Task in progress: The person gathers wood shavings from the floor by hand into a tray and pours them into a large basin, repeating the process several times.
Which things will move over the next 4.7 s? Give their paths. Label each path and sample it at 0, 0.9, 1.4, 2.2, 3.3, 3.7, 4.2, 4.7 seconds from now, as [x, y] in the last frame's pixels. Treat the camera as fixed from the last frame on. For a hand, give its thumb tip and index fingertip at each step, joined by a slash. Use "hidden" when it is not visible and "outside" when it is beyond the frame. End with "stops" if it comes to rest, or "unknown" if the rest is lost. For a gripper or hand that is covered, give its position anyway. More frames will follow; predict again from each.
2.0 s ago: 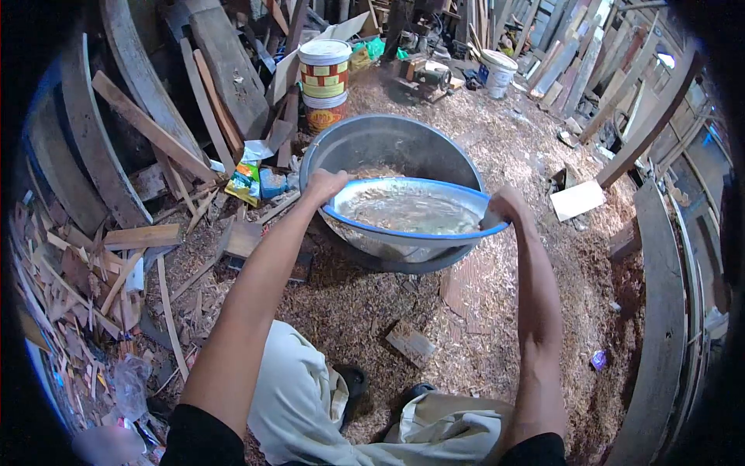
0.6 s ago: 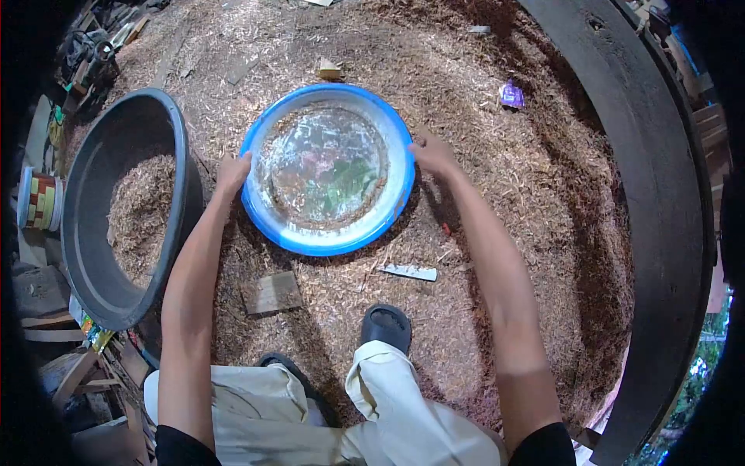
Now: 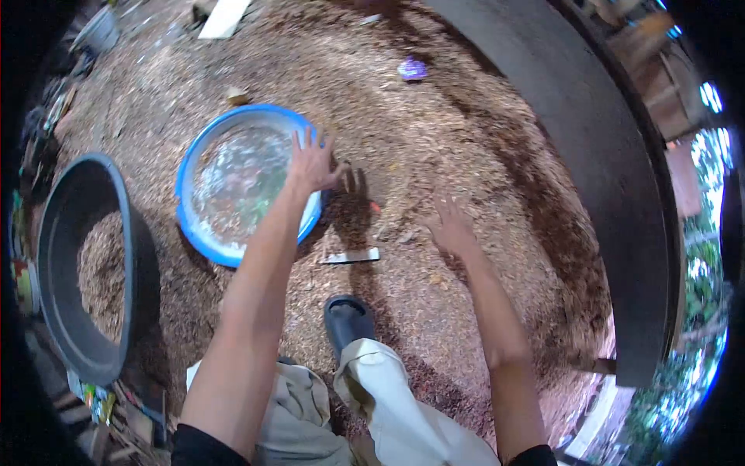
heap of wood shavings: hidden hidden hidden [402, 205] [410, 212] [412, 204] [409, 207] [299, 148]
left hand: [346, 164]/[334, 128] [497, 158]/[498, 128] [452, 179]/[447, 150] [435, 218]/[435, 193] [438, 206]/[435, 183] [441, 210]/[444, 188] [436, 217]/[434, 196] [320, 169]/[310, 141]

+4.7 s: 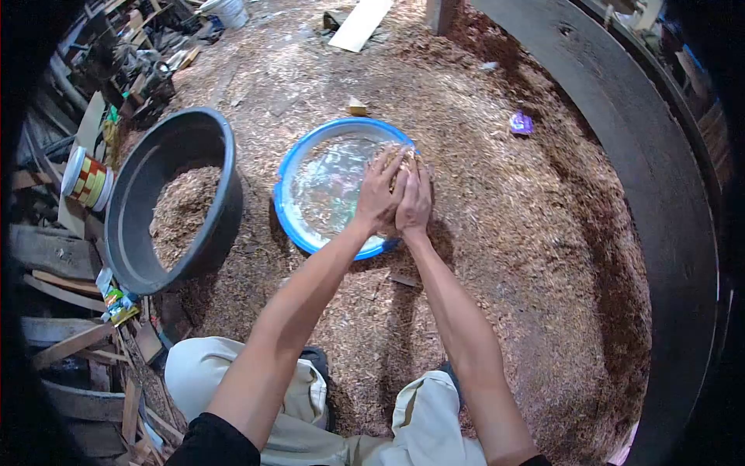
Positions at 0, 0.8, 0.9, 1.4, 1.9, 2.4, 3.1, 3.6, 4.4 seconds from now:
heap of wood shavings: [397, 165] [341, 199] stops
small white strip: [404, 280] [404, 280] [404, 280] [404, 280] [404, 280] [404, 280] [404, 280] [407, 288] [333, 336]
left hand: [406, 177]/[405, 153] [511, 220]/[508, 193] [525, 253]/[532, 229] [524, 263]/[520, 230] [452, 336]/[464, 295] [343, 324]/[341, 283] [388, 337]/[376, 305] [417, 340]/[405, 303] [411, 358]/[413, 340]
right hand: [406, 177]/[409, 160] [558, 306]/[576, 289] [574, 361]/[592, 346] [553, 378]/[565, 354] [520, 377]/[536, 360] [505, 384]/[519, 361] [471, 347]/[493, 330] [449, 331]/[466, 314] [418, 348]/[424, 330]

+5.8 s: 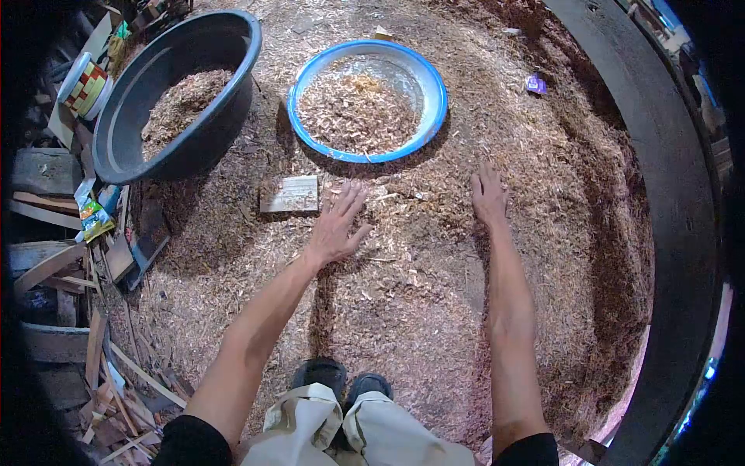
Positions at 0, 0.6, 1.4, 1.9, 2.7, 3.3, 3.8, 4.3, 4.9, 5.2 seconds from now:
left hand: [371, 226]/[364, 189] [377, 231]/[367, 195] [367, 260]/[359, 227] [397, 261]/[386, 225] [389, 201]/[386, 168] [325, 117]/[308, 88] [296, 199]/[286, 159] [267, 224]/[264, 190] [177, 291]/[187, 255] [182, 99]/[190, 71]
right hand: [473, 177]/[484, 162] [438, 210]/[448, 197] [419, 256]/[426, 234] [431, 255]/[441, 236] [387, 192]/[400, 163] [408, 108]/[422, 89] [478, 182]/[497, 157] [493, 256]/[509, 228] [509, 240]/[530, 197] outside

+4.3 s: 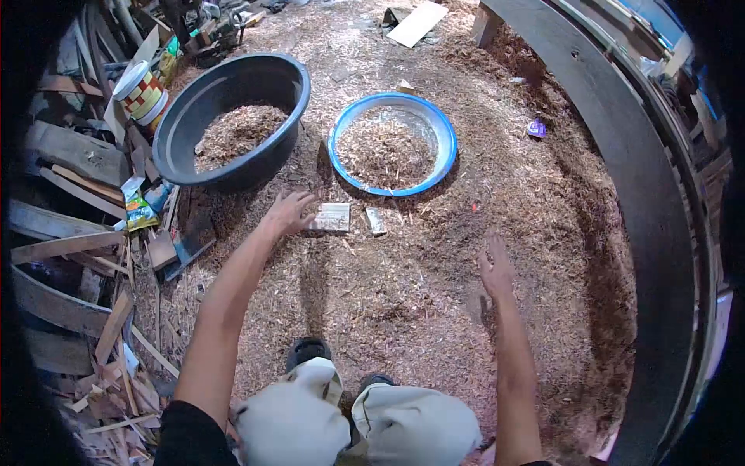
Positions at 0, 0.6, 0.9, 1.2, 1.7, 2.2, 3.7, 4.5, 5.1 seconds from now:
round blue-rimmed tray: [392, 144] [392, 144] [392, 144] [392, 144] [392, 144] [398, 140] [277, 109] [292, 102] [401, 143]
heap of wood shavings: [384, 153] [384, 153] [384, 153] [384, 153] [384, 153] [389, 150] [250, 101] hidden hidden
left hand: [316, 220]/[316, 197] [268, 233]/[272, 218] [291, 123]/[287, 105] [365, 78]/[345, 56] [347, 92]/[333, 83] [353, 108]/[338, 94] [170, 62]/[167, 92] [194, 53]/[185, 71] [344, 27]/[338, 27]
right hand: [480, 257]/[494, 238] [460, 206]/[483, 194] [450, 75]/[469, 76] [456, 89]/[472, 80] [445, 103]/[462, 90] [438, 112]/[452, 94] outside/[317, 3] outside/[342, 1] [502, 82]/[519, 86]

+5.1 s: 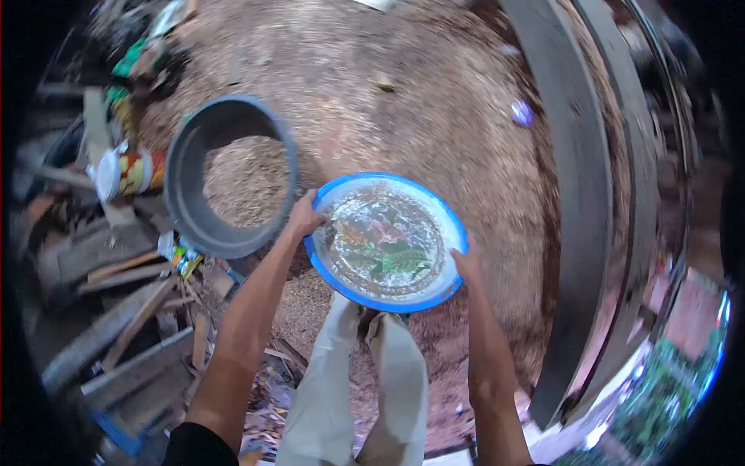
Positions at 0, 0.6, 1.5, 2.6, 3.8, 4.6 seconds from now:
round blue-rimmed tray: [387, 242] [453, 329] [436, 369] [418, 378] [460, 348] [464, 356]
left hand: [328, 218]/[317, 193] [456, 300]/[456, 276] [451, 339]/[457, 319] [434, 358]/[440, 347] [476, 331]/[481, 322] [475, 332]/[485, 322]
right hand: [450, 252]/[470, 229] [483, 358]/[491, 353] [450, 405]/[449, 401] [421, 403]/[423, 403] [462, 379]/[463, 378] [462, 385]/[467, 394]

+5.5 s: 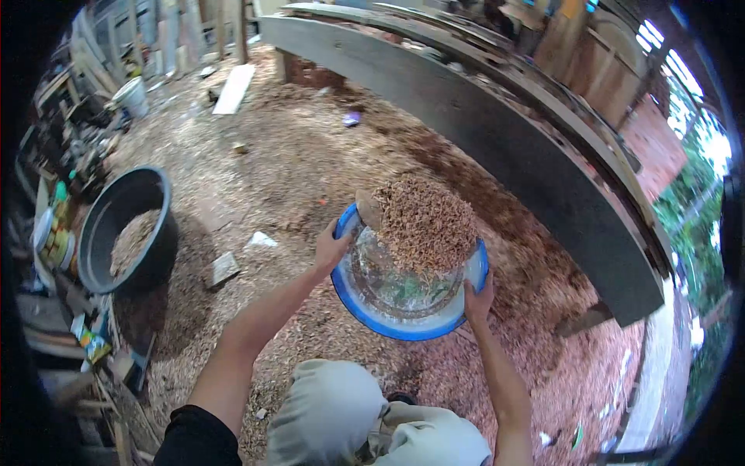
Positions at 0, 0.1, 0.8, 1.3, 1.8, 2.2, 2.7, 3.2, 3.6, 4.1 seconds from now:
round blue-rimmed tray: [409, 270] [397, 260] [197, 278] [91, 248] [85, 212] [82, 214] [45, 175] hidden hidden hidden
heap of reddish wood shavings: [424, 223] [407, 208] [181, 211] [87, 208] [81, 189] [76, 195] hidden hidden hidden hidden
left hand: [349, 236]/[339, 220] [332, 232]/[320, 217] [123, 311]/[114, 304] [61, 302]/[62, 308] [53, 274]/[61, 295] [50, 260]/[59, 279] unknown
right hand: [467, 281]/[492, 269] [458, 263]/[478, 248] [291, 215]/[309, 178] [135, 160]/[154, 140] [114, 134]/[128, 135] [114, 144]/[128, 146] [91, 77]/[111, 85] unknown

